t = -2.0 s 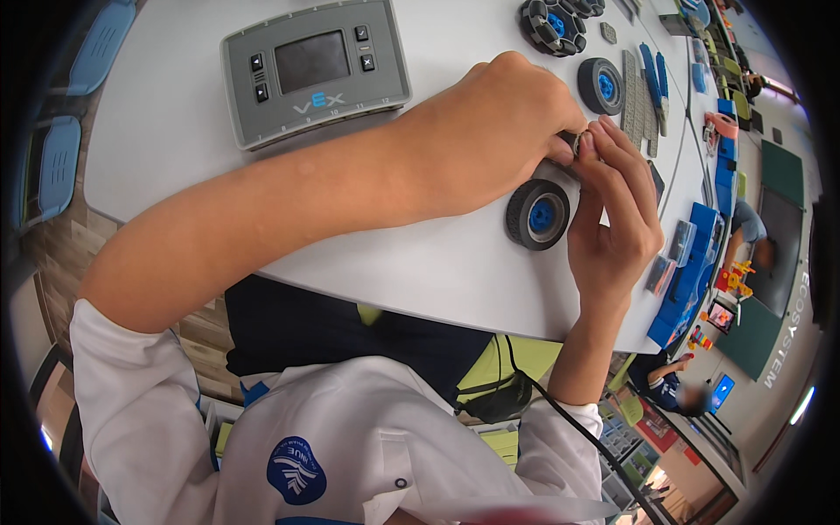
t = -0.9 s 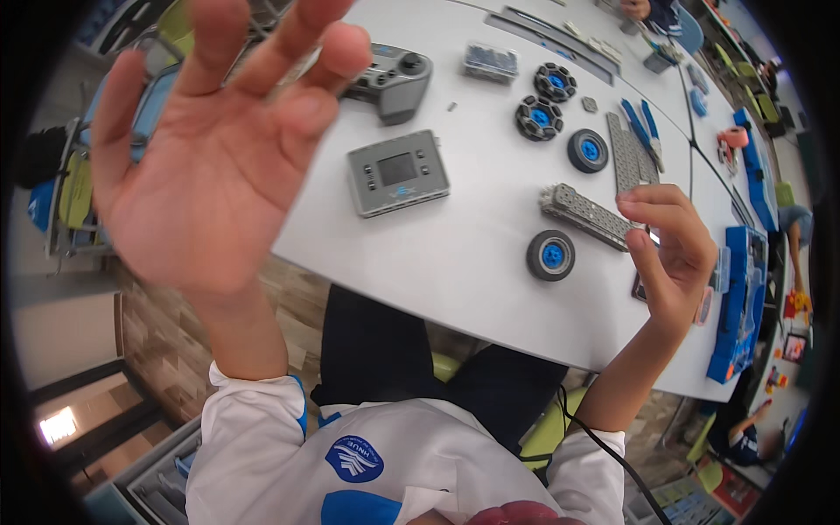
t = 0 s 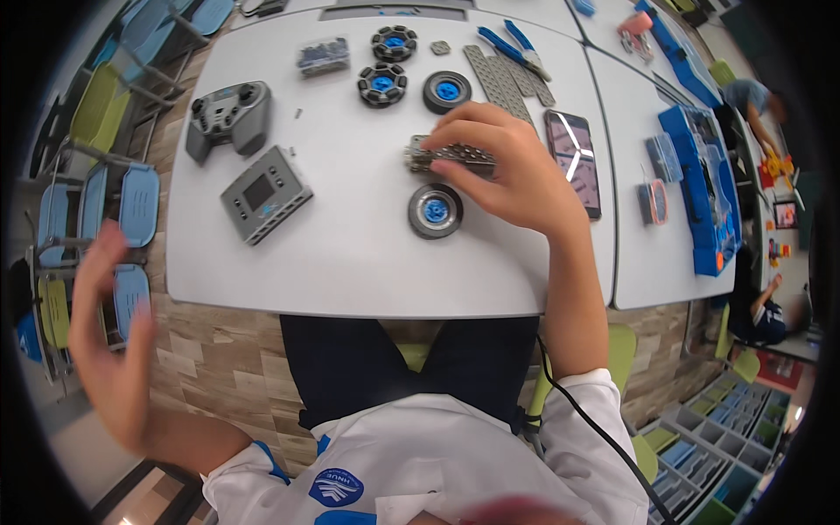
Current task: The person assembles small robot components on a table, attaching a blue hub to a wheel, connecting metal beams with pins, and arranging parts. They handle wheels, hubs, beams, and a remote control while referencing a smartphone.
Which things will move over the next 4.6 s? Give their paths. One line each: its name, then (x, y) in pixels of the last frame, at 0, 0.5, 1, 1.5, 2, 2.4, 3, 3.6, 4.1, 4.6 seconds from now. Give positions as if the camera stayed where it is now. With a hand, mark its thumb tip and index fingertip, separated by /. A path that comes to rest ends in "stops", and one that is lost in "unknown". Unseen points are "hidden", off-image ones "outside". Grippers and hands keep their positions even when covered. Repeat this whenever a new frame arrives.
long gray perforated beam assembly: (457, 157) (454, 166) (455, 156) (472, 157) stops
small gray square plate: (440, 49) (440, 49) (440, 49) (440, 49) (440, 49) (436, 44) (499, 232) stops
left hand: (160, 322)/(124, 260) outside outside outside (298, 159)/(292, 142) (282, 155)/(281, 152) (434, 129)/(433, 124) (454, 149)/(462, 144) (447, 168)/(460, 165) (459, 109)/(467, 110)
right hand: (443, 166)/(436, 151) (438, 167)/(425, 152) (431, 154)/(417, 136) (304, 127)/(303, 130) (459, 54)/(439, 33) (447, 52)/(438, 39) (514, 247)/(503, 217) (523, 226)/(523, 213) (522, 220)/(520, 204) (508, 234)/(510, 217)

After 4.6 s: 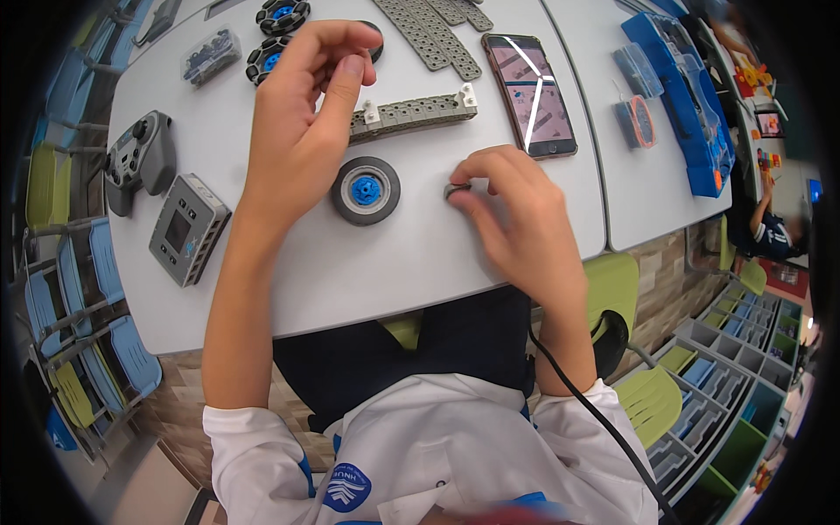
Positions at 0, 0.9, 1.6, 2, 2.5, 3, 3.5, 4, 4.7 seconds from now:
long gray perforated beam assembly: (400, 115) (380, 101) (393, 117) (392, 116) (407, 113) (413, 111) (419, 107) (420, 104) (424, 102)
small gray square plate: (457, 192) (449, 166) (440, 93) (440, 94) (440, 94) (443, 93) (445, 90) stops
tiny gray connector pin: (480, 163) (480, 163) (480, 163) (474, 160) (456, 58) (448, 77) stops
left hand: (361, 61)/(372, 59) (369, 95)/(371, 76) (373, 106)/(384, 94) (416, 122)/(407, 80) (435, 112)/(425, 77) (433, 110)/(423, 81) (435, 107)/(424, 79) stops
right hand: (465, 192)/(462, 171) (462, 176)/(454, 141) (457, 109)/(450, 73) (485, 166)/(488, 150) (469, 63)/(461, 54) (456, 80)/(450, 71) (453, 79)/(449, 71) (455, 77)/(453, 67) (464, 76)/(460, 65)

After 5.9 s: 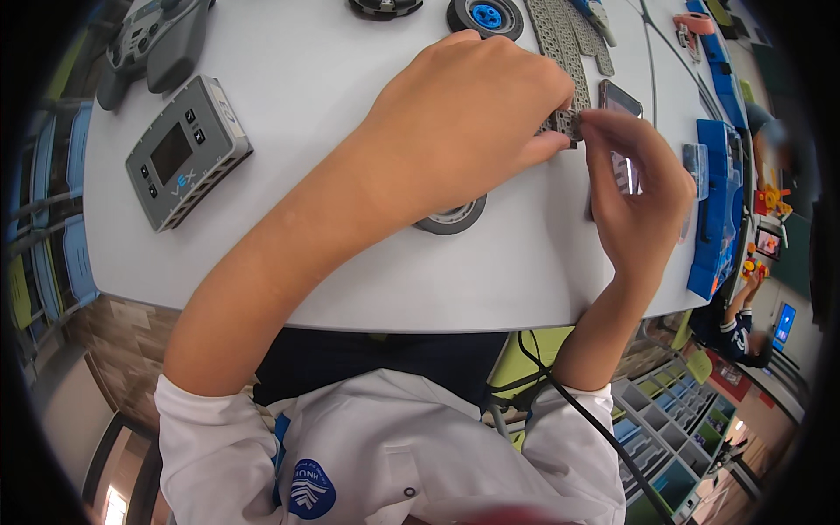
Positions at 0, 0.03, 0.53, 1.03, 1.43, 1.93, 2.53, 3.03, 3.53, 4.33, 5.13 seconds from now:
long gray perforated beam assembly: (547, 125) (547, 119) (551, 119) (563, 118) (567, 121) (563, 120) (545, 120) (520, 133) (521, 146) (522, 149) (512, 146)
small gray square plate: (567, 122) (568, 117) (568, 118) (577, 118) (578, 118) (575, 117) (565, 117) (555, 131) (554, 145) (554, 145) (554, 138)
left hand: (553, 135)/(540, 106) (552, 133)/(539, 105) (554, 134)/(535, 106) (550, 134)/(534, 107) (552, 132)/(535, 104) (552, 134)/(534, 104) (546, 136)/(533, 108) (534, 146)/(545, 110) (520, 157)/(553, 121) (513, 160)/(551, 123) (502, 149)/(559, 115)
right hand: (588, 125)/(589, 103) (589, 127)/(590, 105) (581, 142)/(587, 119) (577, 139)/(589, 116) (584, 140)/(589, 115) (579, 139)/(587, 116) (572, 136)/(582, 118) (563, 156)/(573, 133) (567, 167)/(579, 148) (565, 178)/(577, 145) (573, 166)/(580, 119)

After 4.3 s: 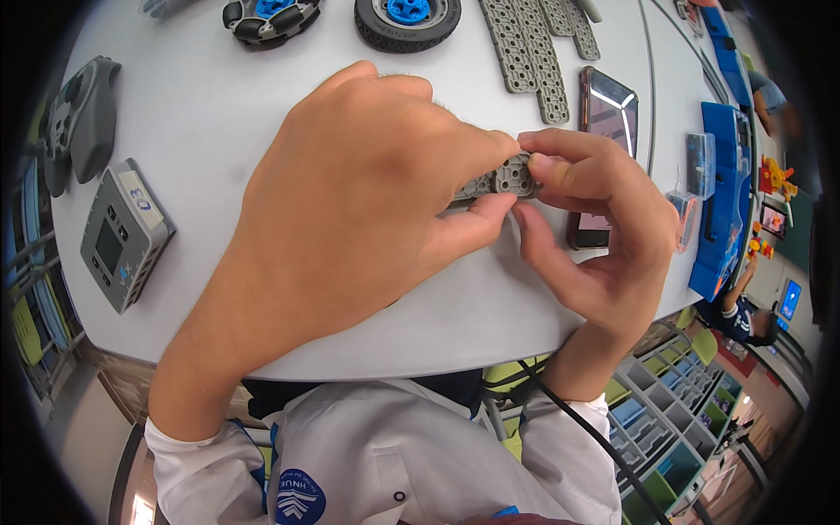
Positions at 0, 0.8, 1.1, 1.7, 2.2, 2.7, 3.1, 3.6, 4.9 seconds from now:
long gray perforated beam assembly: (469, 189) (452, 191) (471, 183) (437, 188) stops
small gray square plate: (514, 175) (510, 172) (532, 189) (557, 220) (558, 161) (583, 161) (581, 158) (576, 172) (552, 224)
tiny gray connector pin: hidden hidden hidden hidden hidden (492, 85) (509, 164) (519, 185) (516, 228)
left hand: (462, 200)/(508, 149) (445, 190)/(515, 143) (458, 191)/(534, 169) (493, 233)/(565, 209) (441, 199)/(477, 132) (490, 94)/outside (484, 178)/(532, 108) (471, 206)/(499, 180) (486, 232)/(506, 242)
right hand: (532, 211)/(546, 174) (540, 201)/(548, 143) (523, 207)/(553, 161) (542, 227)/(585, 213) (571, 160)/(570, 122) (588, 183)/(601, 118) (567, 198)/(613, 138) (556, 211)/(620, 181) (531, 251)/(598, 251)

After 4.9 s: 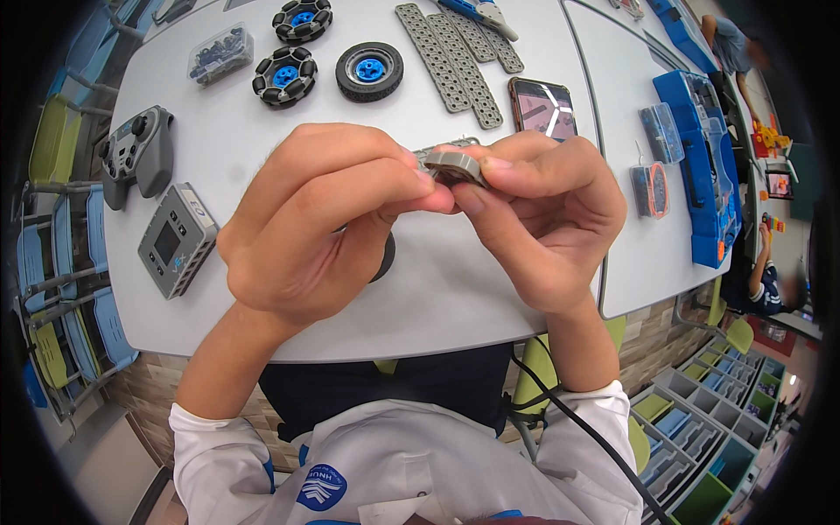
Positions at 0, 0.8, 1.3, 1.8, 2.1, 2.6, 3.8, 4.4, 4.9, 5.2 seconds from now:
small gray square plate: (453, 167) (445, 156) (424, 120) (407, 117) (404, 115) (375, 74) (396, 115) (410, 125) (407, 142) (413, 140)
left hand: (421, 187)/(409, 170) (437, 172)/(428, 115) (417, 133)/(422, 97) (406, 125)/(401, 97) (402, 122)/(402, 97) (325, 68)/(374, 51) (372, 122)/(395, 78) (390, 128)/(403, 86) (383, 150)/(389, 117) (387, 151)/(394, 115)
right hand: (459, 198)/(483, 171) (561, 119)/(553, 108) (576, 129)/(562, 128) (579, 121)/(567, 133) (571, 121)/(560, 139) (576, 129)/(564, 138) (633, 100)/(598, 103) (422, 155)/(428, 114) (408, 169)/(421, 126) (414, 165)/(424, 125)

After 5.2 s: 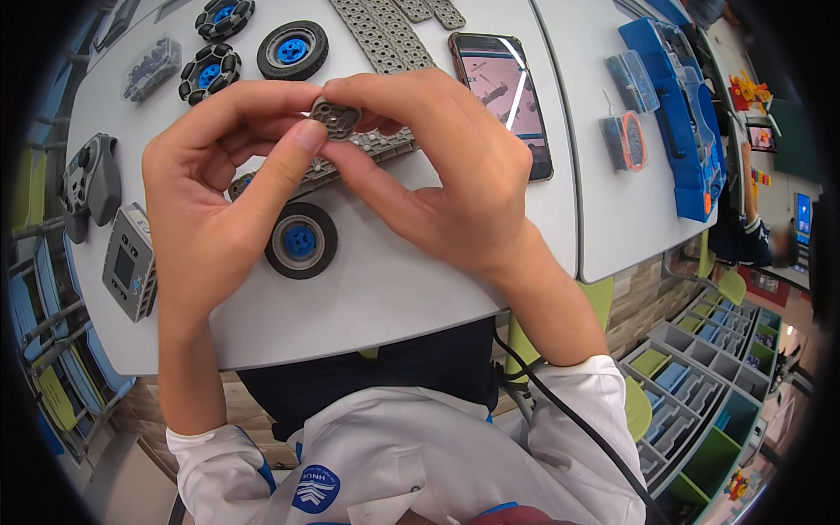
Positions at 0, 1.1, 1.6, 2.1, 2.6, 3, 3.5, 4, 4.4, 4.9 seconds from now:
long gray perforated beam assembly: (331, 160) (333, 144) stops
small gray square plate: (335, 115) (591, 30) (552, 38) (401, 110) (387, 114) (391, 116) (382, 120) stops
left hand: (309, 133)/(314, 93) (308, 173)/(315, 119) (311, 169)/(318, 115) (324, 170)/(328, 117) (328, 165)/(329, 117) (327, 170)/(322, 120) stops
right hand: (343, 143)/(338, 96) (588, 47)/(598, 19) (546, 54)/(549, 19) (405, 132)/(386, 87) (402, 131)/(381, 99) (397, 157)/(370, 115) (514, 121)/(514, 79) (515, 129)/(513, 70) (512, 130)/(512, 71) (514, 128)/(515, 77)

